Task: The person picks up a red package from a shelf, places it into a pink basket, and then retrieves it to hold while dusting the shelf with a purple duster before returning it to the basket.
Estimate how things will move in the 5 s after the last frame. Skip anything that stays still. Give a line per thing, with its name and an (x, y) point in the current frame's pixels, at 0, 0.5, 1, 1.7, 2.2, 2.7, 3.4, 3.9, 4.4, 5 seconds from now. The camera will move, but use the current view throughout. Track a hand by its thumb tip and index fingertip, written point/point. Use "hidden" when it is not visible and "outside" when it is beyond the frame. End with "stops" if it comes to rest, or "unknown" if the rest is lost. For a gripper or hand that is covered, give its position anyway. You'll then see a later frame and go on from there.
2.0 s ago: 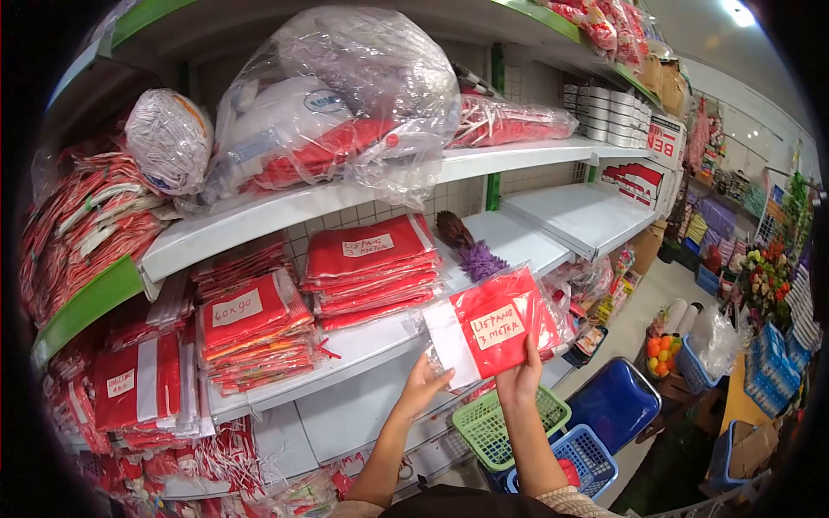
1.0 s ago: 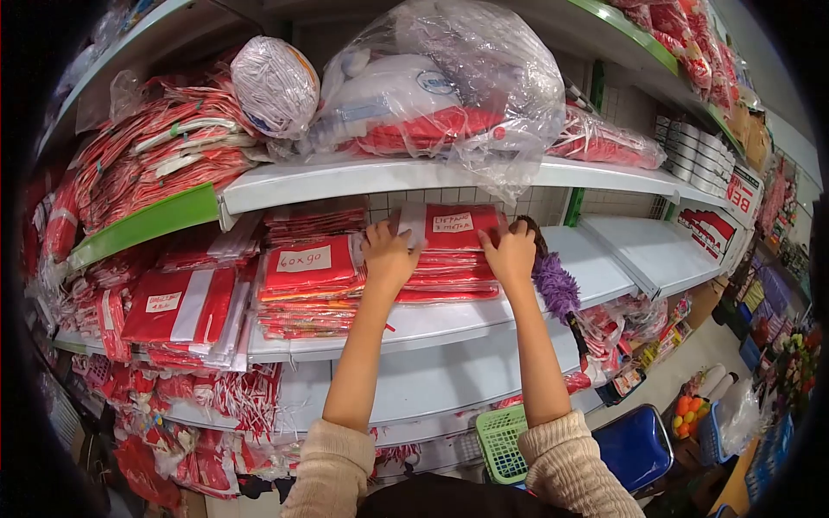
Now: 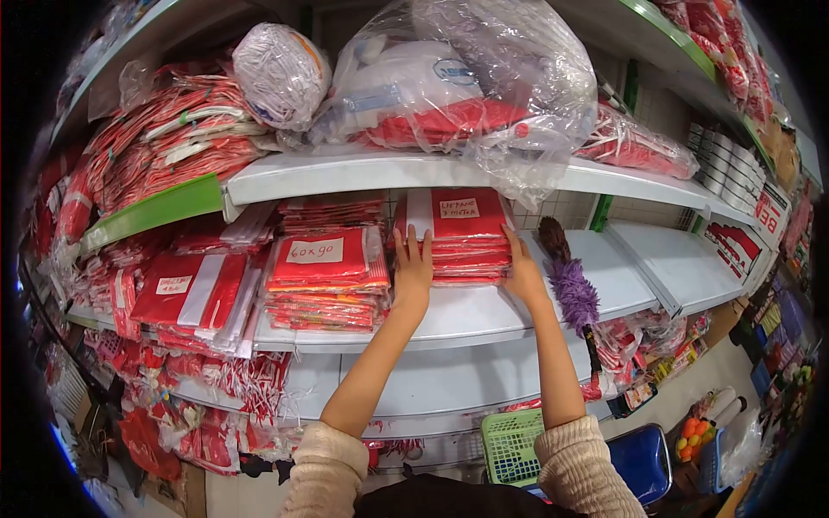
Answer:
left hand: (413, 265)/(424, 230) (413, 255)/(422, 219) (443, 296)/(436, 261) (518, 380)/(528, 375) (547, 491)/(556, 492) outside outside outside outside outside
right hand: (497, 277)/(508, 225) (490, 269)/(499, 216) (480, 307)/(493, 274) (541, 396)/(550, 380) (546, 517)/(557, 513) outside outside outside outside outside

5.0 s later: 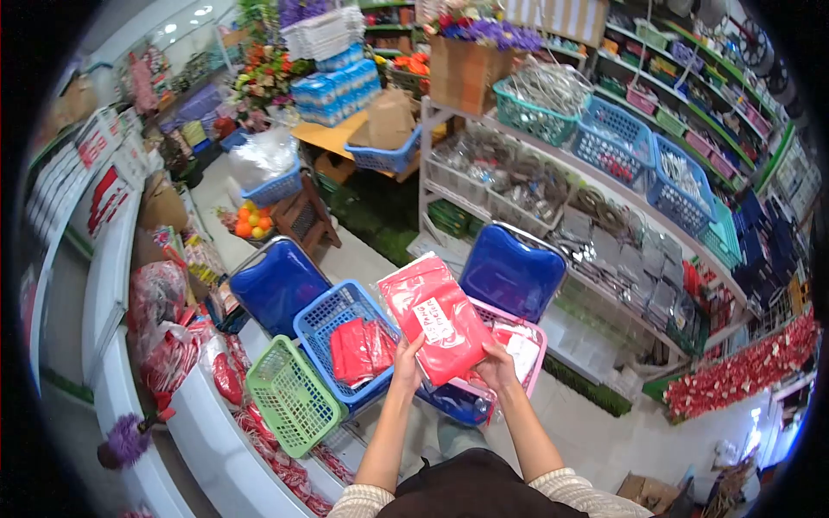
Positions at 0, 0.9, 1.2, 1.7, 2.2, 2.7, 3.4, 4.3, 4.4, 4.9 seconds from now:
red flag package with small label: (434, 320) (223, 466) (204, 511) outside outside (198, 502) (202, 491) outside outside outside
purple and brown feather duster: (128, 440) (128, 440) (128, 440) (126, 444) (172, 436) (196, 400) (241, 464) (200, 446) (177, 430) (126, 448)
left hand: (423, 335)/(419, 320) (203, 507)/(201, 467) outside/(187, 511) outside outside outside/(186, 492) (206, 514)/(192, 485) outside/(182, 516) outside outside
right hand: (486, 346)/(473, 329) (240, 424)/(231, 410) (184, 451)/(179, 441) (147, 441)/(128, 435) (223, 440)/(207, 426) (276, 412)/(268, 402) (321, 440)/(312, 433) (274, 422)/(264, 415) (251, 413)/(236, 402) (154, 433)/(142, 429)

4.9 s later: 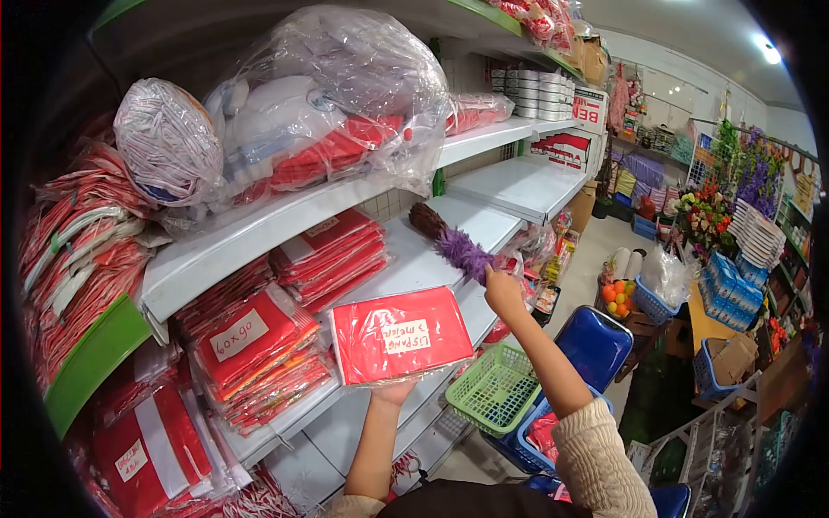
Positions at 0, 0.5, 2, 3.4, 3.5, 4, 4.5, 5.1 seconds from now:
red flag package with small label: (402, 337) (405, 338) (448, 335) (430, 332) (437, 334) (451, 334) (454, 332) (443, 324)
purple and brown feather duster: (460, 250) (444, 247) (449, 246) (526, 320) (536, 317) (492, 357) (481, 369) (485, 357)
left hand: (366, 343)/(400, 325) (368, 346)/(404, 326) (376, 356)/(431, 330) (386, 338)/(430, 325) (396, 338)/(436, 326) (417, 341)/(442, 329) (405, 342)/(433, 327) (398, 329)/(424, 314)
right hand: (493, 284)/(490, 270) (469, 278)/(475, 254) (435, 404)/(426, 375) (545, 384)/(546, 382) (554, 388)/(555, 386) (554, 408)/(559, 406) (553, 413)/(559, 411) (548, 402)/(551, 397)

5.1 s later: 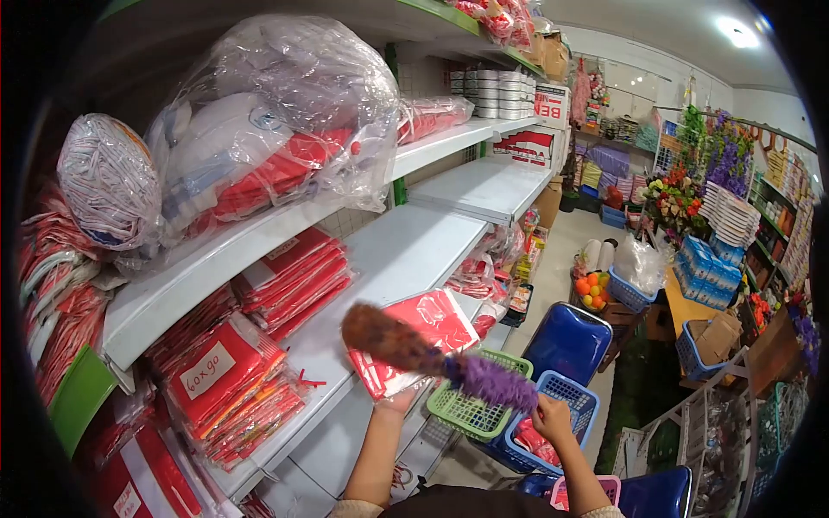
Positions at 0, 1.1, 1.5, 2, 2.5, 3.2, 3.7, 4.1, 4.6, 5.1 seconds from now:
red flag package with small label: (414, 339) (369, 347) (397, 344) (394, 302) (352, 332) (346, 321) stops
purple and brown feather duster: (461, 369) (406, 255) stops
left hand: (368, 349)/(393, 332) (328, 362)/(355, 342) (323, 356)/(367, 331) (352, 350)/(350, 336) (341, 368)/(317, 359) (372, 377)/(370, 361) (491, 382)/(499, 370) (583, 424)/(591, 416) (595, 502)/(598, 499) outside
right hand: (532, 408)/(534, 402) (440, 287)/(440, 265) (444, 324)/(434, 309) (440, 288)/(442, 281) (395, 296)/(393, 287) (408, 333)/(407, 313) (512, 383)/(514, 367) (586, 451)/(594, 439) outside outside

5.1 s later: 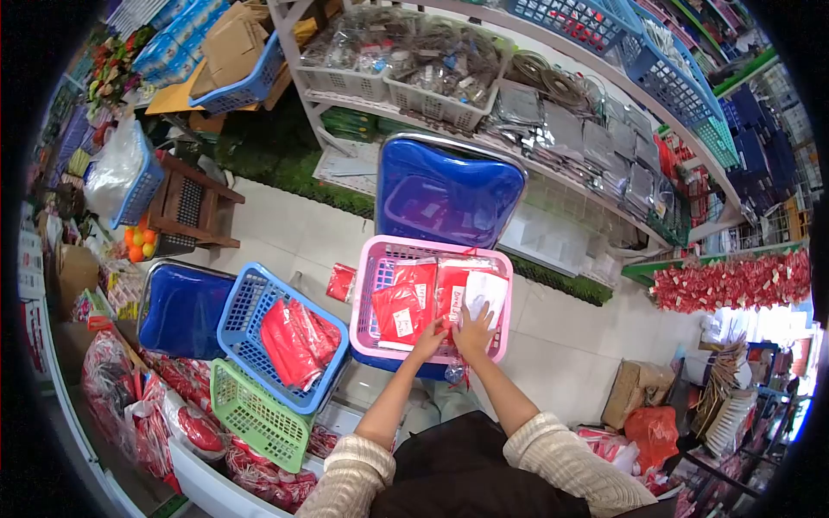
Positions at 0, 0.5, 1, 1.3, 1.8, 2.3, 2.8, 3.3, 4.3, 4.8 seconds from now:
red flag package with large label: (455, 298) (458, 300) (457, 299) (448, 305) (420, 304) (203, 390) outside hidden hidden hidden
purple and brown feather duster: outside outside outside outside outside outside outside outside (192, 515) outside
white cloth packet: (486, 295) (492, 294) (490, 294) (486, 294) (488, 334) (489, 451) hidden hidden hidden hidden
left hand: (448, 329)/(442, 317) (459, 324)/(435, 309) (462, 320)/(456, 315) (440, 316)/(435, 304) (368, 315)/(371, 296) (177, 454)/(165, 421) outside unknown
right hand: (456, 326)/(464, 307) (479, 331)/(487, 311) (476, 331)/(484, 310) (466, 330)/(474, 311) (474, 280)/(454, 265) (247, 379)/(251, 343) outside/(182, 515) unknown

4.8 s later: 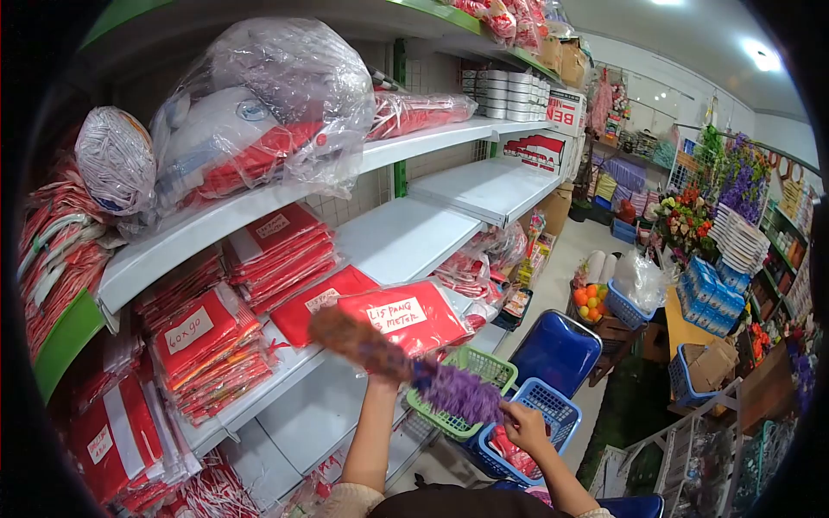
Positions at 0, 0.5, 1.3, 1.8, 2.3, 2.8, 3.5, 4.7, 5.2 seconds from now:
red flag package with large label: (402, 319) (401, 315) (359, 324) (337, 336) (358, 341) (473, 334) (365, 353) (381, 351) (412, 352)
purple and brown feather duster: (427, 377) (434, 379) (440, 315) (399, 255) (403, 256) (403, 256) (403, 256) (480, 354) (448, 374)
left hand: (365, 321)/(390, 310) (363, 335)/(388, 321) (328, 330)/(351, 313) (304, 346)/(327, 326) (320, 349)/(346, 328) (393, 335)/(419, 329) (346, 365)/(372, 348) (354, 354)/(383, 334) (396, 345)/(419, 332)
right hand: (506, 416)/(502, 404) (518, 416)/(512, 403) (501, 369)/(501, 355) (436, 285)/(429, 273) (445, 326)/(458, 303) (507, 351)/(504, 337) (389, 405)/(377, 378) (500, 409)/(506, 400) (502, 435)/(503, 420)

